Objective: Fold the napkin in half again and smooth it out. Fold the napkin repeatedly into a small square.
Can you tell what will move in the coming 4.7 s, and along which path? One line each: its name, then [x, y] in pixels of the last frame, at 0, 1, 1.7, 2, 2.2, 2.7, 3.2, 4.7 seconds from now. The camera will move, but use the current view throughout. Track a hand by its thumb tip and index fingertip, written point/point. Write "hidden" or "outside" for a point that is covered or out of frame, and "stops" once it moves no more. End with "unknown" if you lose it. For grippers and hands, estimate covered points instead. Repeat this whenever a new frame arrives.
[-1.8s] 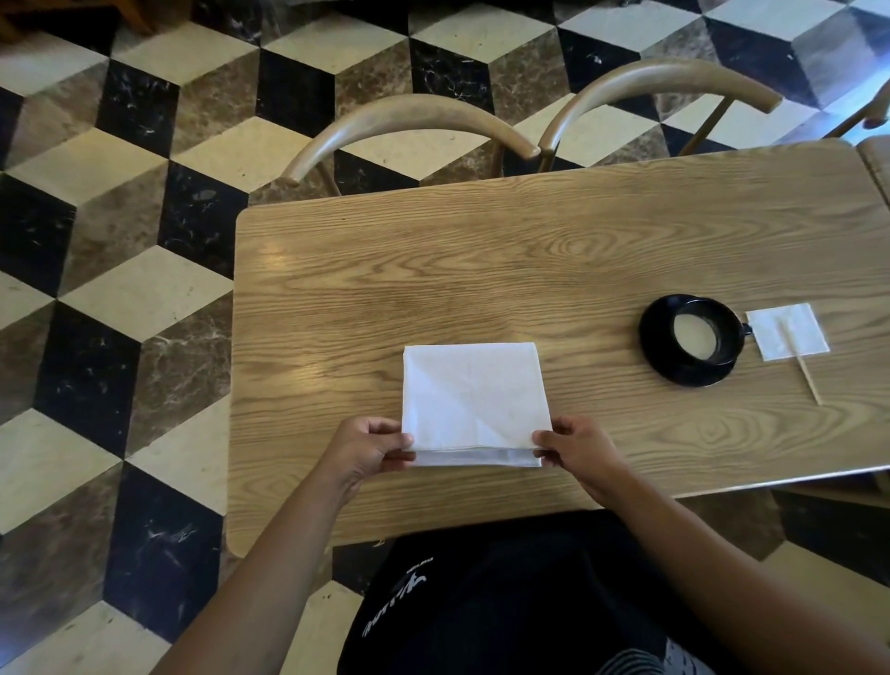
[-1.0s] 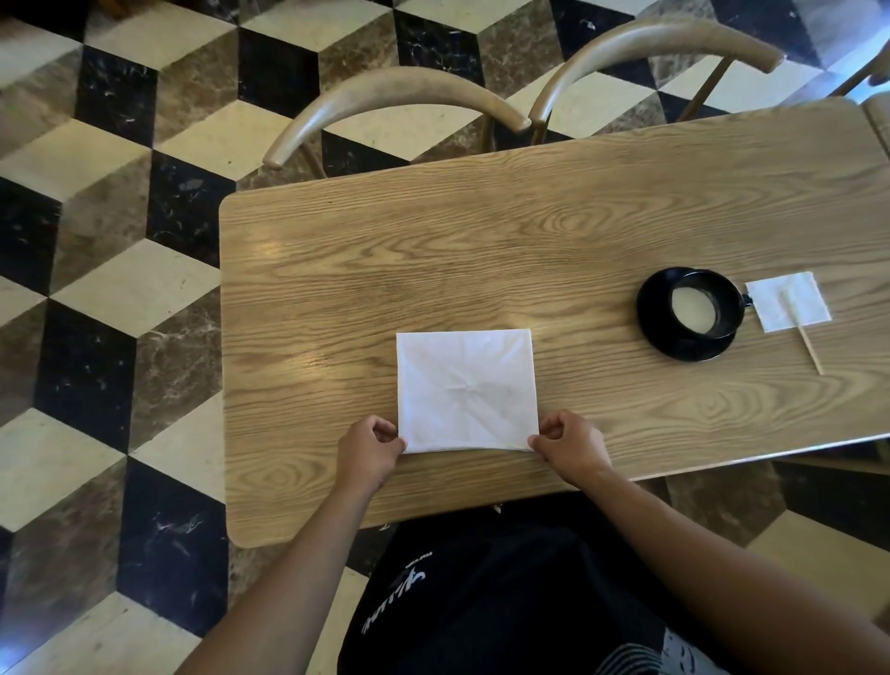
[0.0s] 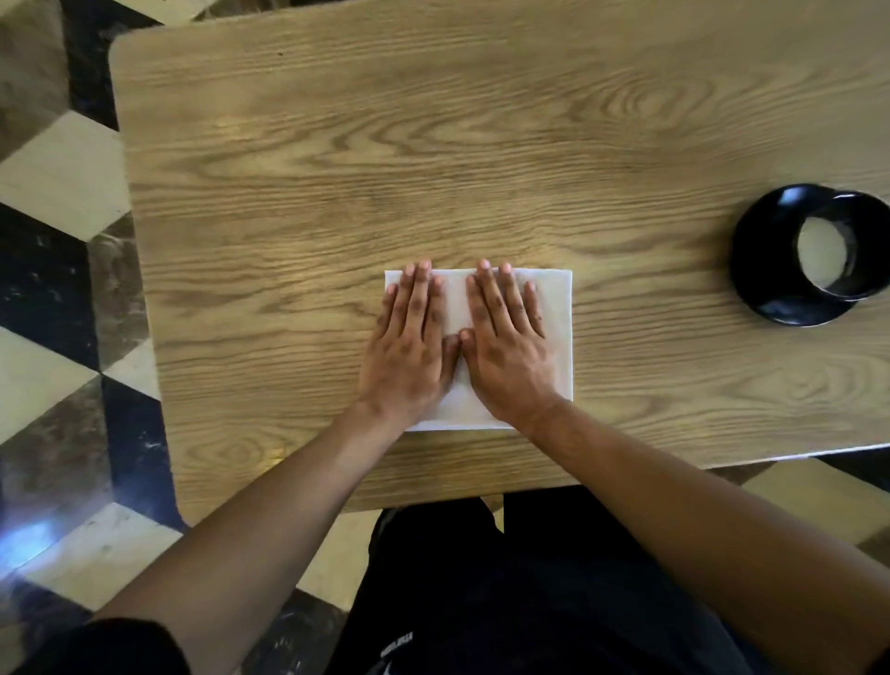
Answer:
large white napkin: [478, 348] [475, 347] [477, 348] [477, 351] [479, 351] [478, 350] [479, 348] [492, 322]
left hand: [452, 333]/[429, 280] [457, 341]/[432, 278] [459, 384]/[433, 318] [430, 411]/[424, 382] [399, 429]/[396, 428] [396, 422]/[395, 417] [394, 418]/[395, 414] [412, 344]/[405, 346]
right hand: [471, 330]/[483, 277] [482, 371]/[510, 312] [497, 347]/[533, 286] [520, 387]/[527, 349] [538, 426]/[541, 404] [563, 424]/[554, 415] [569, 418]/[564, 410] [573, 327]/[581, 326]

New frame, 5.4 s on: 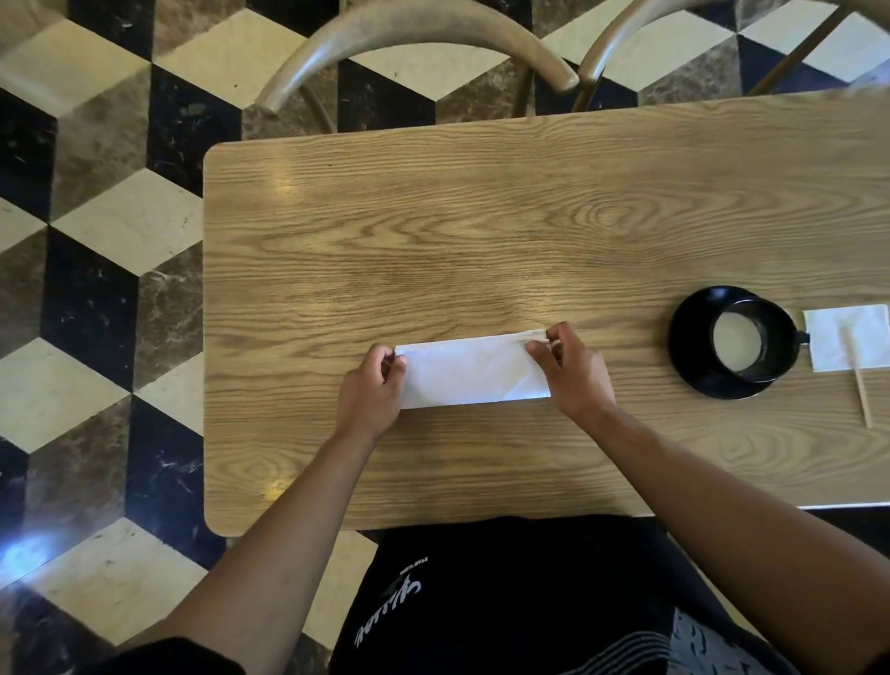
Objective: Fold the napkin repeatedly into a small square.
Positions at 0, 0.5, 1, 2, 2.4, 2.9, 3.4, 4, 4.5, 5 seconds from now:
large white napkin: [473, 369] [471, 367] [469, 365] [482, 367] [478, 366] [467, 369] [472, 368] [463, 373] [451, 382] [460, 400]
left hand: [401, 356]/[398, 363] [400, 352]/[390, 368] [461, 376]/[439, 335] [461, 379]/[436, 328] [503, 393]/[483, 336] [427, 402]/[398, 347] [403, 376]/[386, 340] [459, 425]/[463, 399] [457, 431]/[457, 417] [457, 445]/[455, 425]
right hand: [534, 343]/[545, 347] [530, 340]/[547, 343] [476, 367]/[480, 331] [511, 364]/[520, 316] [508, 364]/[518, 316] [510, 365]/[518, 318] [543, 359]/[563, 332] [517, 413]/[525, 402] [511, 419]/[503, 427] [506, 427]/[481, 387]

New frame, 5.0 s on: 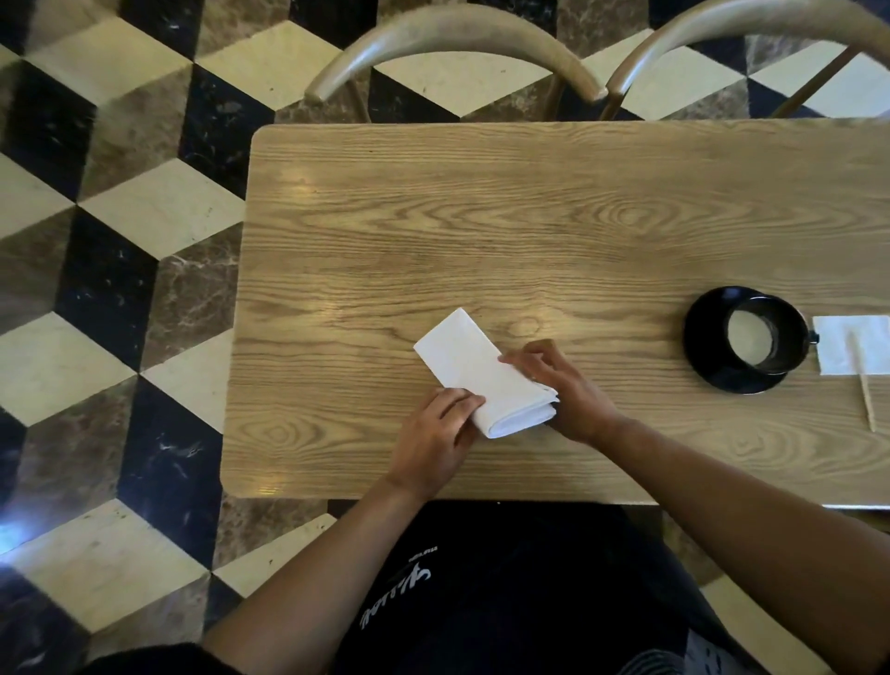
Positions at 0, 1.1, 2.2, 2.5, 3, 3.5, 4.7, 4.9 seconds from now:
large white napkin: [483, 374] [510, 383] [510, 375] [509, 376] [507, 372] [509, 373] [516, 375] [508, 374]
left hand: [477, 416]/[476, 398] [486, 414]/[481, 418] [487, 363]/[489, 353] [484, 359]/[486, 355] [480, 348]/[480, 348] [485, 344]/[484, 345] [505, 394]/[496, 347] [507, 392]/[496, 348]
right hand: [525, 404]/[504, 363] [533, 407]/[537, 406] [525, 379]/[524, 334] [524, 380]/[519, 349] [520, 358]/[524, 329] [521, 354]/[526, 336] [538, 352]/[539, 335] [517, 369]/[517, 340]

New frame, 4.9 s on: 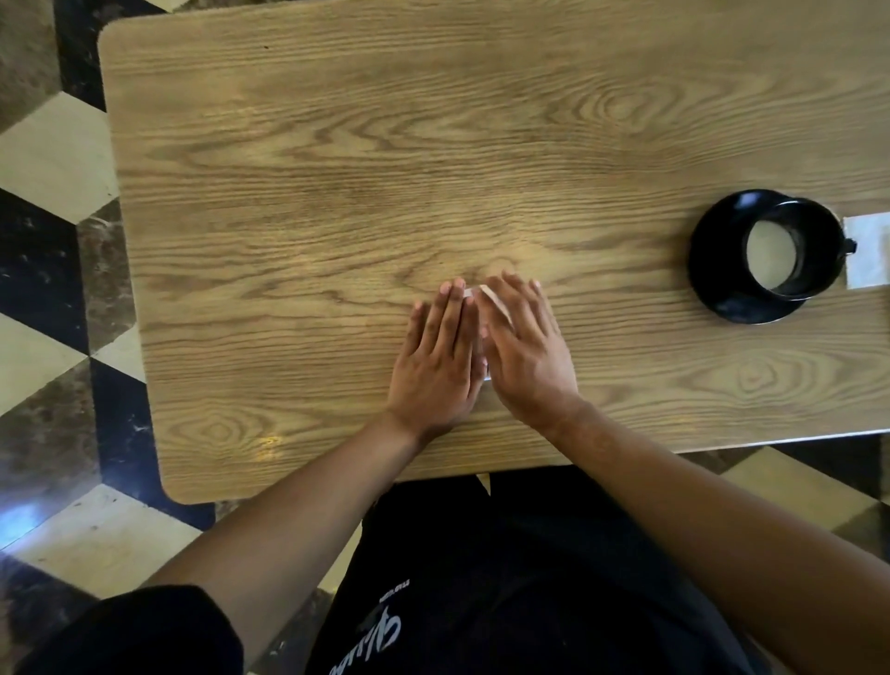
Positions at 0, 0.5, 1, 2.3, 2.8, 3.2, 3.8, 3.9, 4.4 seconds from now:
large white napkin: [480, 331] [480, 335] [479, 333] [480, 337] [477, 365] [543, 342] [610, 288] [614, 280] [614, 263]
left hand: [481, 352]/[463, 300] [487, 360]/[461, 298] [455, 364]/[436, 301] [446, 338]/[434, 335] [448, 361]/[447, 357] [509, 347]/[508, 329] [581, 306]/[577, 286] [578, 293]/[578, 274] [585, 276]/[575, 266]
right hand: [489, 326]/[487, 289] [492, 343]/[491, 291] [508, 343]/[517, 285] [530, 338]/[520, 346] [512, 360]/[507, 365] [588, 349]/[579, 353] [657, 302]/[641, 293] [663, 296]/[646, 287] [672, 274]/[653, 271]

